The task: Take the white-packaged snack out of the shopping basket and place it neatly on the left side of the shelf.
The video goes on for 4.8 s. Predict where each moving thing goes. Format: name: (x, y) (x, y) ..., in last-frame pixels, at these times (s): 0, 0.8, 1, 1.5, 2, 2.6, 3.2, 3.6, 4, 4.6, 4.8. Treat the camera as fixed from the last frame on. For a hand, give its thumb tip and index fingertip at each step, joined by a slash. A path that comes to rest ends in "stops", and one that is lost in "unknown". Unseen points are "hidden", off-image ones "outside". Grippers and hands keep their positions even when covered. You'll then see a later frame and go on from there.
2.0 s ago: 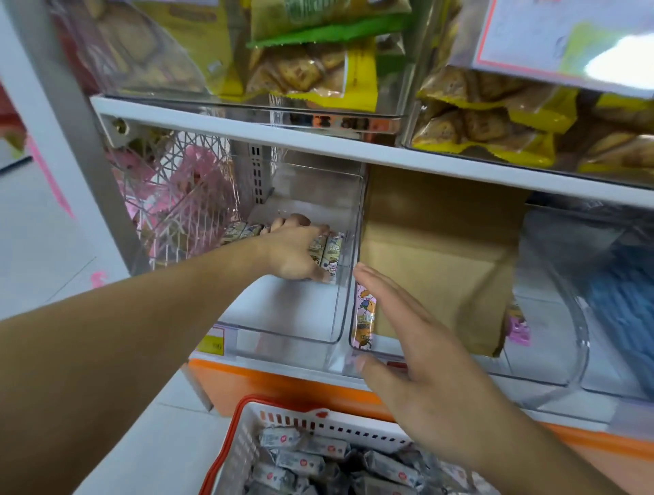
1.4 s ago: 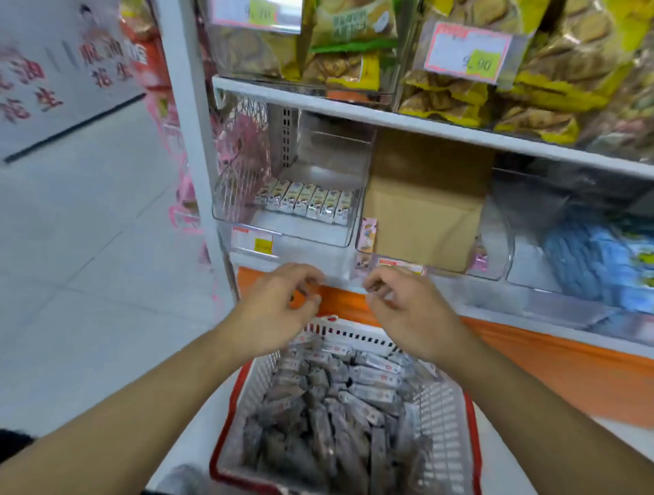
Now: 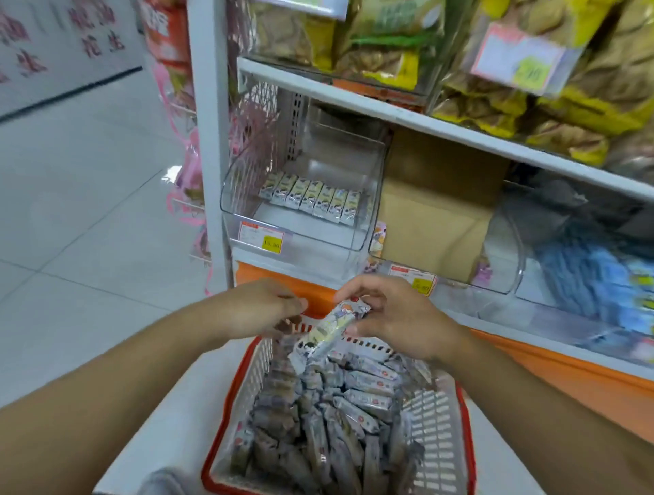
white-wrapped snack bar: (329, 331) (324, 259) (321, 236) (265, 205) (260, 209) stops
white-wrapped snack bar: hidden hidden hidden hidden hidden hidden hidden (294, 345) (322, 354) (339, 300) (332, 283)
left hand: (306, 300)/(298, 319) (329, 254)/(325, 270) (286, 214)/(296, 219) (248, 204)/(245, 181) (246, 197)/(249, 177) (262, 251)/(264, 251) (281, 360)/(268, 325) (282, 360)/(268, 327) (284, 322)/(286, 312) (336, 296)/(332, 294) (334, 281)/(328, 283)
right hand: (345, 331)/(336, 306) (312, 281)/(333, 239) (308, 257)/(330, 207) (256, 223)/(270, 186) (253, 225)/(255, 185) (309, 255)/(305, 233) (303, 351)/(313, 323) (297, 351)/(308, 346) (331, 363)/(323, 330) (341, 306)/(351, 253) (320, 301)/(341, 239)

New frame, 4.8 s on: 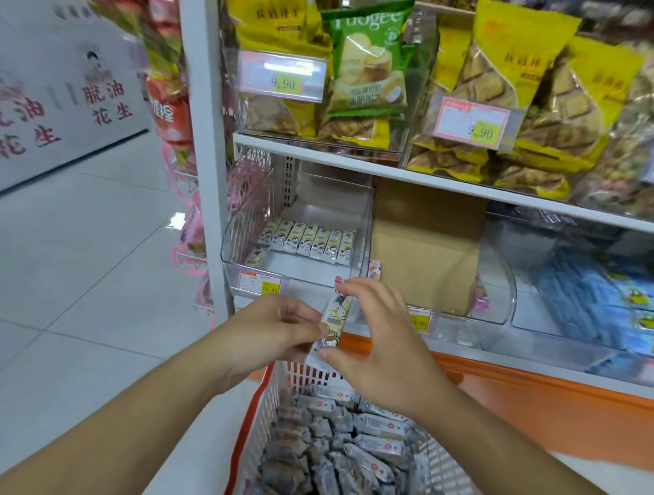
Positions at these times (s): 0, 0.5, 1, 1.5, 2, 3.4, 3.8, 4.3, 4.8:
white-wrapped snack bar: (330, 329) (292, 238) (268, 258) stops
white-wrapped snack bar: hidden hidden hidden hidden hidden (347, 325) (330, 314) (321, 289) (285, 252)
left hand: (331, 327)/(326, 328) (261, 274)/(253, 244) (255, 275)/(247, 245) (262, 281)/(255, 248) (296, 362)/(296, 342) (338, 311)/(327, 322) (337, 302)/(327, 298) (305, 270)/(313, 276) (264, 284)/(251, 248)
right hand: (319, 347)/(336, 285) (275, 256)/(298, 213) (263, 273)/(274, 242) (263, 269)/(277, 231) (336, 375)/(336, 360) (366, 318)/(363, 334) (341, 318)/(348, 317) (312, 317)/(323, 245) (270, 269)/(292, 219)

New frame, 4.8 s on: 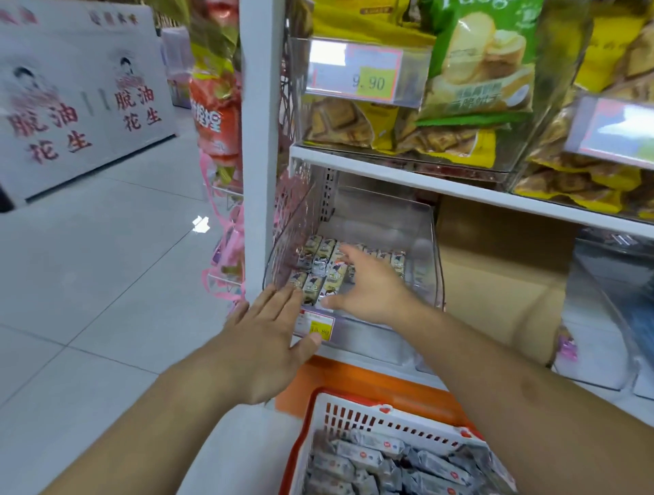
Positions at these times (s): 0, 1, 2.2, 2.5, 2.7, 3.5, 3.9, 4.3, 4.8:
white-wrapped snack bar: hidden hidden outside outside (439, 450) (406, 381) (386, 354) (391, 370) (386, 279)
left hand: (318, 330)/(299, 281) (337, 375)/(331, 345) outside/(307, 439) outside/(374, 453) outside/(435, 477) (423, 356)/(409, 364) (387, 341)/(368, 343) (396, 359)/(381, 349) (328, 303)/(322, 274)
right hand: (317, 303)/(340, 241) (381, 320)/(375, 303) outside (421, 460)/(419, 458) (446, 400)/(450, 399) (396, 414)/(408, 325) (403, 386)/(408, 356) (393, 404)/(411, 345) (367, 302)/(389, 251)

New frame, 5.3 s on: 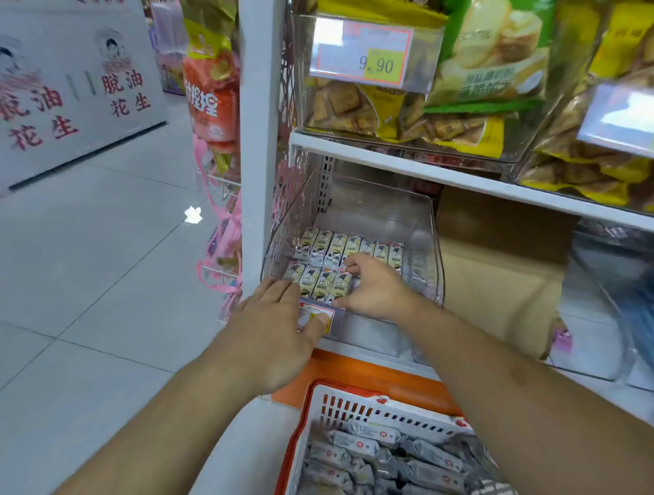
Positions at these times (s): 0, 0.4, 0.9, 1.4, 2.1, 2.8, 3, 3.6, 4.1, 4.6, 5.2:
white-wrapped snack bar: hidden hidden hidden hidden (398, 483) (415, 388) (414, 384) (375, 379) (384, 346) (361, 286) (359, 291)
left hand: (322, 310)/(301, 279) (323, 310)/(303, 277) (338, 380)/(326, 376) (340, 481)/(299, 423) (333, 467)/(310, 431) (437, 413)/(420, 382) (423, 391)/(442, 383) (427, 352)/(383, 375) (388, 315)/(385, 332) (316, 299)/(311, 280) (326, 296)/(320, 280)
right hand: (331, 304)/(347, 262) (336, 306)/(347, 258) (396, 412)/(391, 377) outside/(377, 484) (398, 462)/(393, 434) (481, 369)/(467, 335) (458, 394)/(437, 344) (397, 429)/(425, 409) (378, 383)/(401, 299) (354, 301)/(370, 250) (350, 306)/(367, 253)

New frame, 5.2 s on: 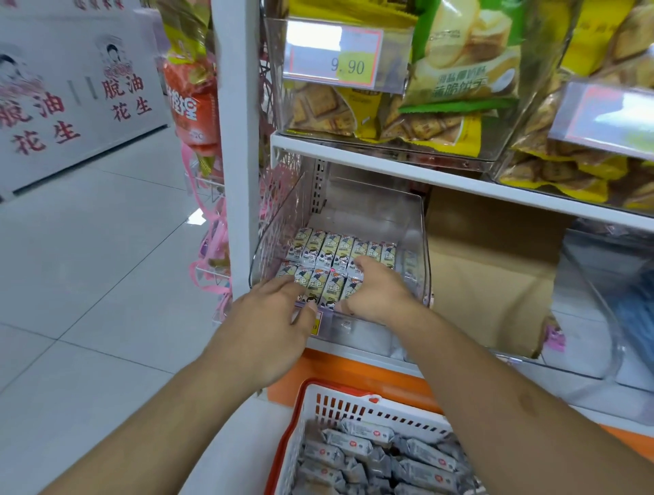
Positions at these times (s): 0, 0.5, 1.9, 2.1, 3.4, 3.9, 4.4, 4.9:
white-wrapped snack bar: hidden hidden (424, 455) (443, 426) (370, 300) stops
left hand: (311, 296)/(306, 280) (335, 403)/(321, 375) (404, 482)/(419, 435) (456, 490)/(462, 400) (377, 324)/(379, 277) (375, 310)/(370, 271) (370, 411)/(367, 403) (324, 467)/(277, 420)
right hand: (339, 306)/(357, 253) (437, 406)/(444, 435) (435, 484)/(414, 402) (455, 443)/(445, 365) (435, 310)/(431, 250) (443, 313)/(439, 254) (494, 424)/(496, 437) (469, 460)/(482, 451)

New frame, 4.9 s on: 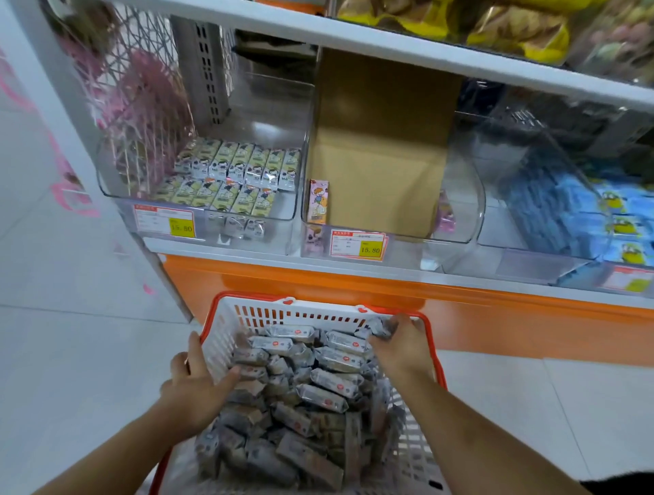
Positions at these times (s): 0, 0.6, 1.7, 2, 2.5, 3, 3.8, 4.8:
white-wrapped snack bar: (379, 329) (306, 323) (285, 226) (280, 235) (257, 220) (289, 200) (282, 208) (282, 203)
left hand: (236, 363)/(189, 333) (285, 296)/(289, 302) (263, 225)/(240, 184) (275, 238)/(259, 168) (264, 256)/(255, 164) (288, 216)/(290, 166) (273, 205)/(271, 172) (242, 377)/(204, 338)
right hand: (374, 337)/(386, 329) (313, 296)/(316, 293) (295, 233)/(300, 215) (261, 247)/(290, 242) (291, 222)/(283, 209) (329, 219)/(297, 139) (327, 222)/(296, 139) (329, 383)/(334, 371)

